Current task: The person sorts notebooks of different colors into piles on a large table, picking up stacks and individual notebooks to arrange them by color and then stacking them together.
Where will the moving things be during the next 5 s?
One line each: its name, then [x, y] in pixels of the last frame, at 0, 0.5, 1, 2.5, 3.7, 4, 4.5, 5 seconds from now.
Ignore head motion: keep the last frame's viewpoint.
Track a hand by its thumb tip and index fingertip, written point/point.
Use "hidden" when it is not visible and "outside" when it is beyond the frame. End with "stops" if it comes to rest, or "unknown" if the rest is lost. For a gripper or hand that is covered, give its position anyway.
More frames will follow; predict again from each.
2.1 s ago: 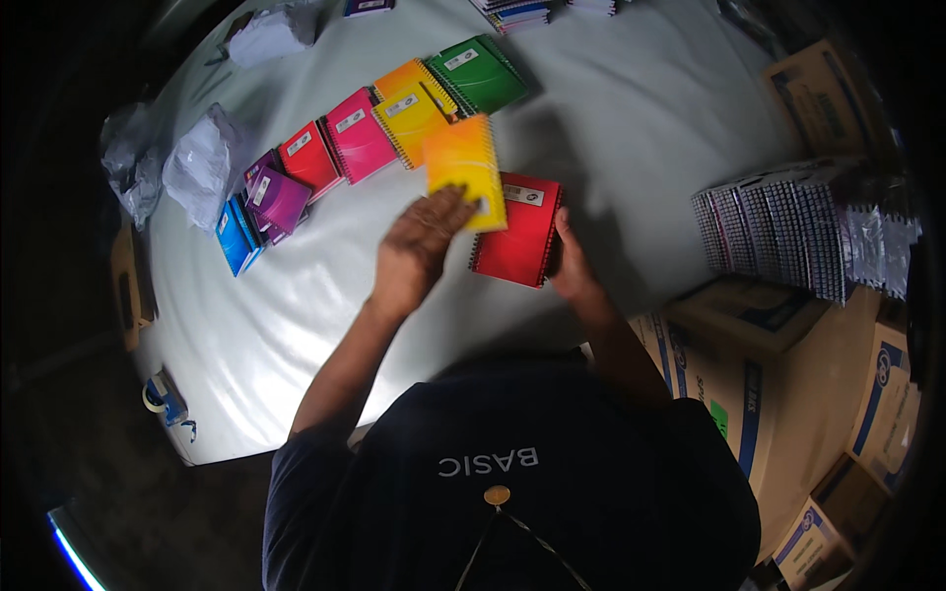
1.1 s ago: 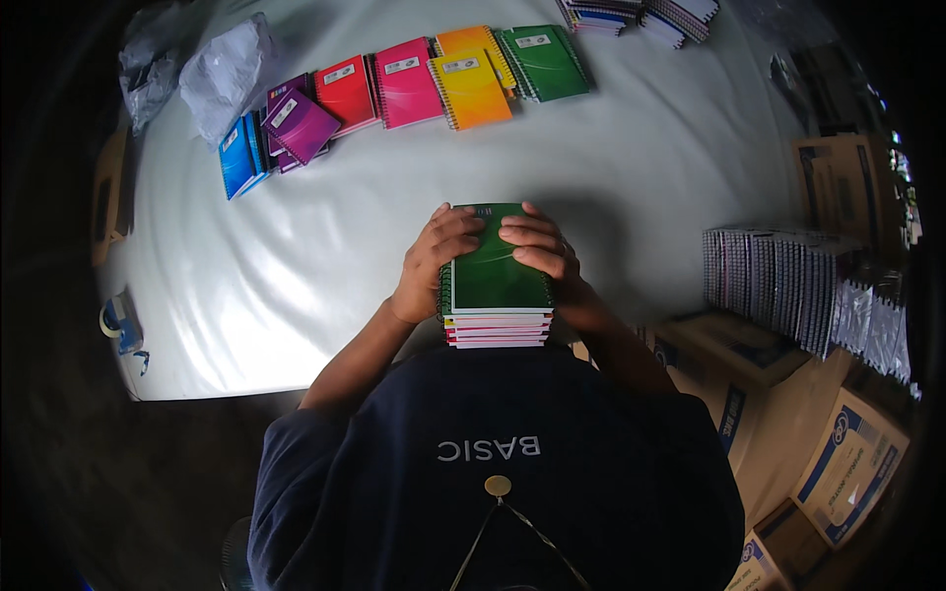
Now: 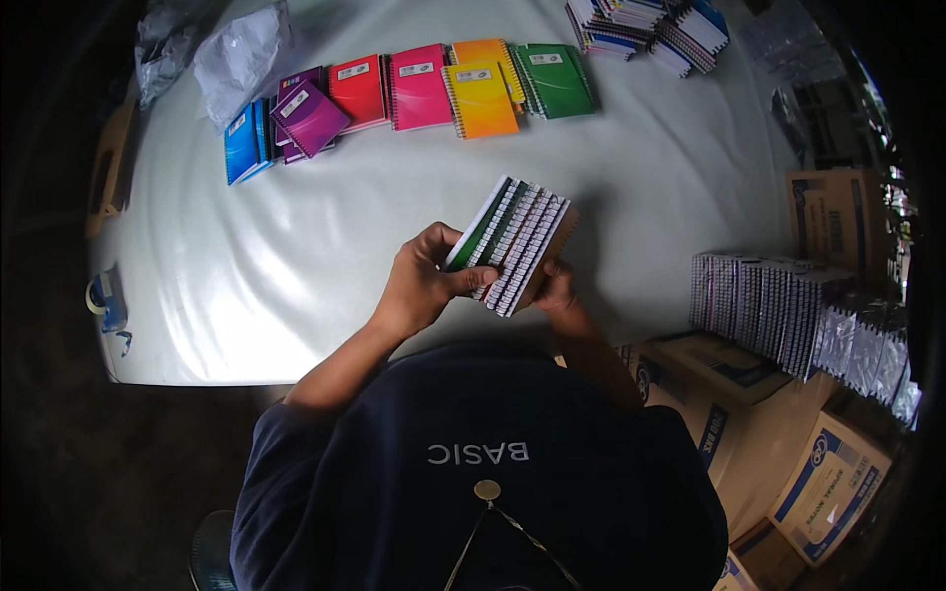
stack of assorted spiral notebooks: [514, 247] [526, 241] [533, 229] [457, 267] [458, 238] [463, 252] [461, 237] [459, 253]
green spiral notebook: [479, 226] [431, 146] [467, 176] stops
blue spiral notebook: [244, 143] [244, 143] [244, 143] [244, 143] [252, 152] [452, 207] [463, 268] [467, 255]
left hand: [488, 254]/[484, 251] [407, 147]/[410, 144] [382, 145]/[358, 110] [443, 295]/[442, 240] [262, 196]/[246, 190] [415, 242]/[396, 236] [461, 279]/[432, 206] [462, 278]/[451, 237]
right hand: [544, 260]/[507, 233] [555, 260]/[524, 231] [558, 245]/[531, 219] [459, 287]/[460, 240] [466, 232]/[468, 202] [506, 231]/[486, 196] [458, 291]/[482, 214] [466, 265]/[467, 231]

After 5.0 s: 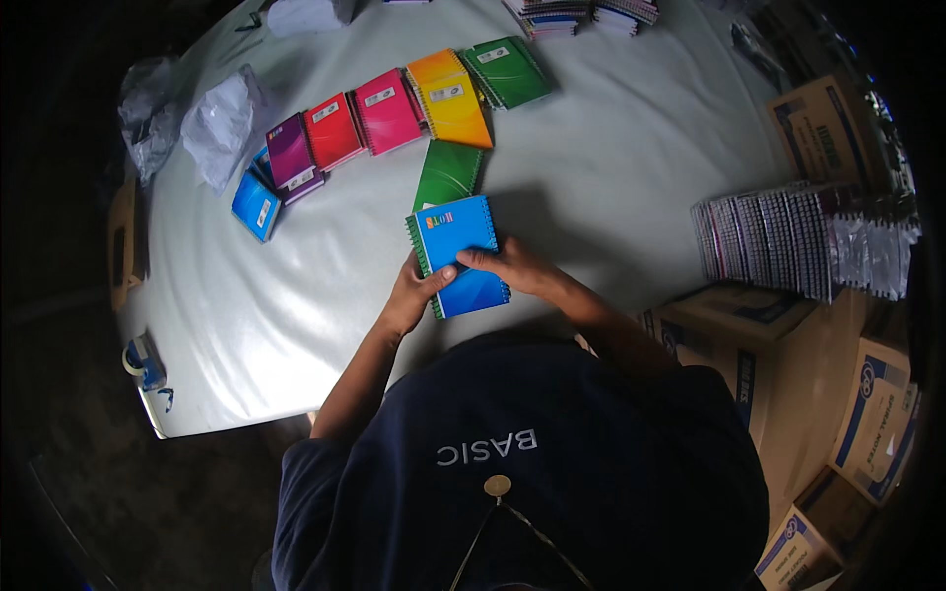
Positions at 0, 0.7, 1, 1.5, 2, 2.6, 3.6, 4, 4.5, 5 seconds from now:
stack of assorted spiral notebooks: [457, 256] [473, 270] [503, 311] [490, 266] [483, 223] outside outside stops
green spiral notebook: [448, 176] [448, 176] [448, 176] [448, 176] [448, 176] [448, 176] [448, 176] [462, 180] [492, 240] [492, 240]
blue spiral notebook: [463, 256] [479, 271] [482, 265] [487, 252] [492, 238] outside hidden hidden hidden hidden
green spiral notebook: [507, 71] [507, 71] [507, 71] [507, 71] [507, 71] [507, 71] [507, 71] [500, 71] [475, 135] [478, 253]
left hand: [461, 277]/[448, 243] [479, 283]/[467, 256] [483, 328]/[478, 326] [505, 302]/[465, 244] [498, 268]/[473, 210] outside [420, 189]/[392, 160] [482, 221]/[430, 171] [467, 166]/[447, 165] [465, 267]/[435, 243]
right hand: [462, 264]/[460, 234] [493, 275]/[479, 232] [505, 314]/[523, 281] [485, 302]/[510, 236] [511, 263]/[517, 190] outside outside [516, 70]/[537, 64] [500, 139]/[502, 134] [535, 40]/[528, 48]

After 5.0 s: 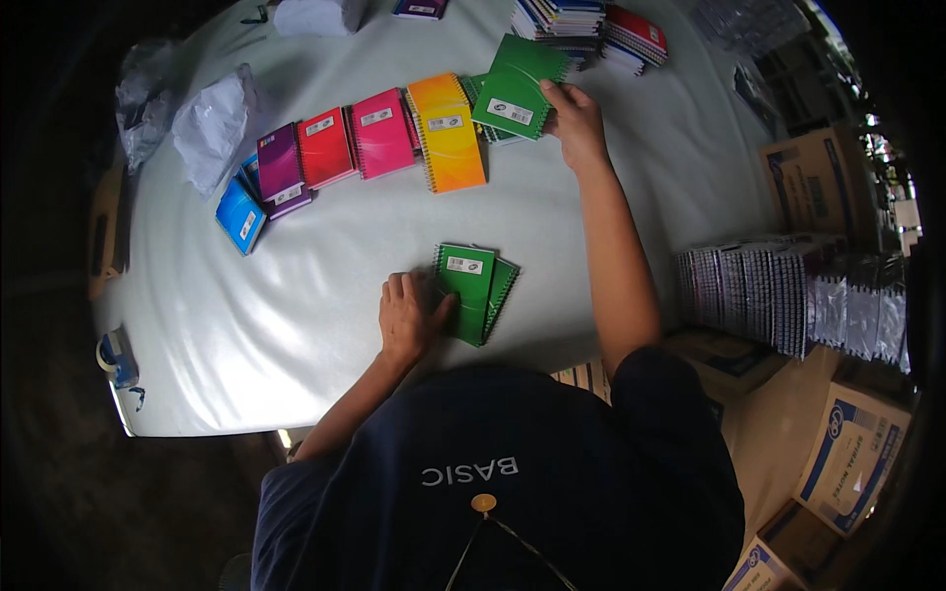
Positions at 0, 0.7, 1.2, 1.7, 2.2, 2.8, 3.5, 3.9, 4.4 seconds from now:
green spiral notebook: [464, 291] [388, 276] [388, 276] [388, 276] [388, 276] [388, 276] [388, 276] hidden hidden
green spiral notebook: [519, 87] [501, 103] stops
yellow spiral notebook: [451, 148] [430, 156] [453, 293] [453, 293] [453, 293] [453, 293] [453, 293] hidden hidden
pink spiral notebook: [383, 133] [383, 133] [383, 133] [383, 128] [434, 279] [415, 294] [415, 294] hidden hidden
yellow spiral notebook: [438, 93] [438, 93] [438, 93] [436, 115] [486, 157] [445, 288] [450, 281] [480, 278] hidden
red spiral notebook: [325, 146] [325, 146] [325, 146] [325, 146] [325, 146] [322, 140] [349, 201] [446, 279] hidden
left hand: [448, 298]/[420, 272] [400, 169]/[388, 158] [452, 237]/[441, 195] [371, 144]/[364, 138] [455, 333]/[454, 295] [337, 168]/[330, 141] [380, 260]/[383, 243] [443, 300]/[403, 265] [460, 292]/[430, 239]
right hand: [547, 78]/[538, 83] [477, 333]/[510, 252] [504, 205]/[488, 186] [447, 148]/[442, 134] [531, 207]/[538, 182] [425, 260]/[417, 246] [502, 251]/[512, 238] [460, 275]/[468, 260] [443, 295]/[459, 248]

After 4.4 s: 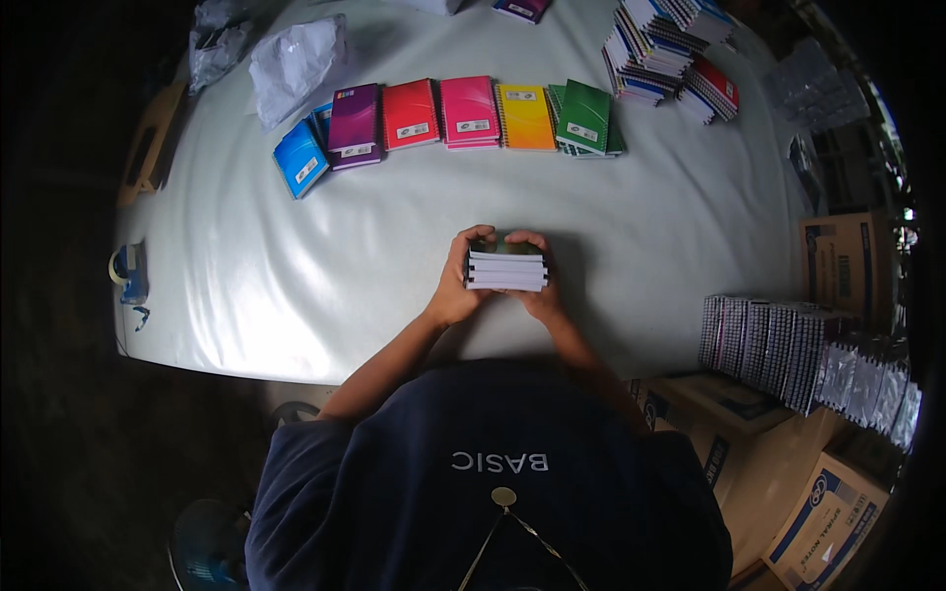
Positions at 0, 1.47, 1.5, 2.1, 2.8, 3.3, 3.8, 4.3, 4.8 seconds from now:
green spiral notebook: [584, 117] [575, 240] [572, 240] [553, 256] [587, 265] [574, 255] [575, 257] [573, 255] [563, 269]
stack of assorted spiral notebooks: [506, 269] [556, 243] [553, 243] [546, 241] [577, 264] [567, 254] [569, 255] [566, 254] [542, 287]
pink spiral notebook: [469, 109] [469, 109] [469, 109] [469, 109] [469, 109] [469, 109] [466, 116] [469, 114] [535, 269]
left hand: [506, 284]/[489, 226] [537, 284]/[566, 261] [533, 284]/[565, 256] [543, 274]/[540, 238] [519, 155]/[519, 122] [511, 139]/[509, 121] [457, 156]/[468, 130] [468, 154]/[474, 132] [501, 232]/[512, 226]
right hand: [488, 284]/[514, 241] [573, 244]/[558, 226] [561, 249]/[556, 227] [542, 265]/[565, 229] [590, 268]/[580, 257] [580, 254]/[574, 243] [581, 255]/[575, 244] [580, 252]/[574, 242] [588, 244]/[540, 249]

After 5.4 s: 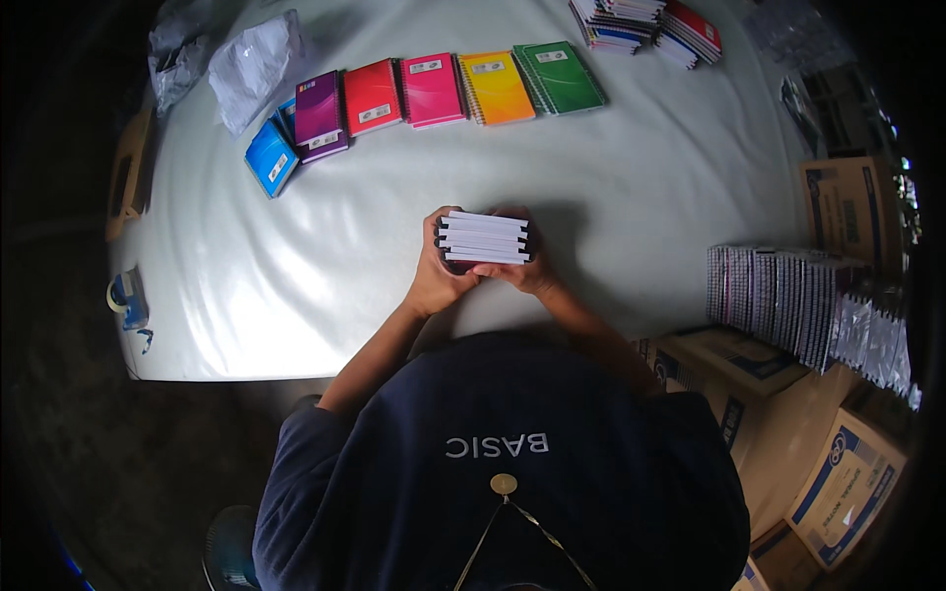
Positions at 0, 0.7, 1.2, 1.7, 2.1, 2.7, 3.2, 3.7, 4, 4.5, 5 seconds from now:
stack of assorted spiral notebooks: [483, 241] [497, 219] [491, 210] [477, 238] [473, 252] [476, 236] [489, 253] [471, 213] [482, 225] [467, 248] [471, 226]
pink spiral notebook: [504, 228] [495, 220] [490, 208] [464, 282] [470, 292] [473, 219] hidden hidden hidden hidden hidden
purple spiral notebook: [318, 108] [318, 108] [323, 98] [484, 222] [474, 216] [483, 256] hidden hidden hidden hidden hidden
blue spiral notebook: [270, 158] [270, 158] [270, 158] [270, 158] [270, 158] [270, 158] [270, 158] [257, 161] [258, 167] [380, 220] [465, 249]
left hand: [486, 268]/[457, 211] [478, 243]/[464, 211] [312, 107]/[311, 104] [474, 191]/[442, 139] [464, 193]/[458, 186] [466, 265]/[437, 193] [474, 259]/[463, 223] [313, 155]/[288, 124] [268, 173]/[261, 182] [333, 252]/[332, 225] [481, 251]/[425, 174]
right hand: [475, 275]/[494, 219] [509, 226]/[499, 189] [504, 207]/[498, 195] [485, 239]/[478, 209] [506, 237]/[471, 219] [488, 262]/[483, 201] [487, 254]/[493, 209] [487, 221]/[469, 205] [496, 235]/[482, 221] [495, 232]/[470, 226] [490, 266]/[499, 185]

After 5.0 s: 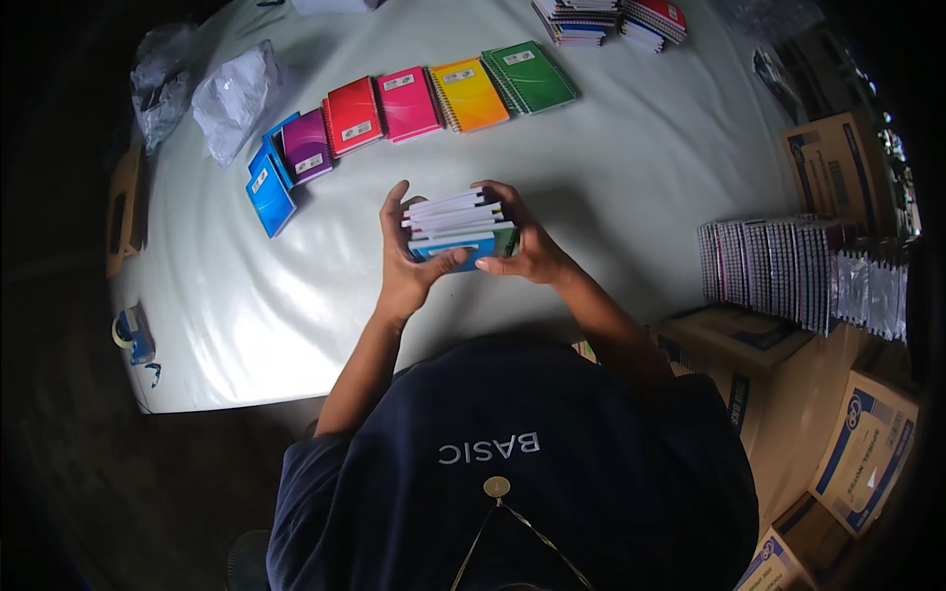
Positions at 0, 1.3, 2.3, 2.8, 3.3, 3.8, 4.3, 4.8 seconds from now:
stack of assorted spiral notebooks: [457, 230] [560, 109] [716, 47] [707, 54] [695, 42] stops
blue spiral notebook: [452, 253] [571, 101] [720, 44] [708, 50] [701, 37] stops
blue spiral notebook: hidden hidden outside outside outside outside outside [642, 3]
left hand: [468, 253]/[408, 185] [501, 166]/[464, 115] [465, 239]/[449, 213] [458, 247]/[442, 221] [444, 248]/[444, 226] [447, 249]/[446, 221] [455, 251]/[440, 227] [453, 251]/[440, 228]
right hand: [479, 267]/[480, 187] [576, 130]/[558, 105] [721, 66]/[708, 65] [707, 58]/[700, 66] [657, 13]/[651, 8] [644, 14]/[638, 6] [681, 10]/outside [644, 36]/outside

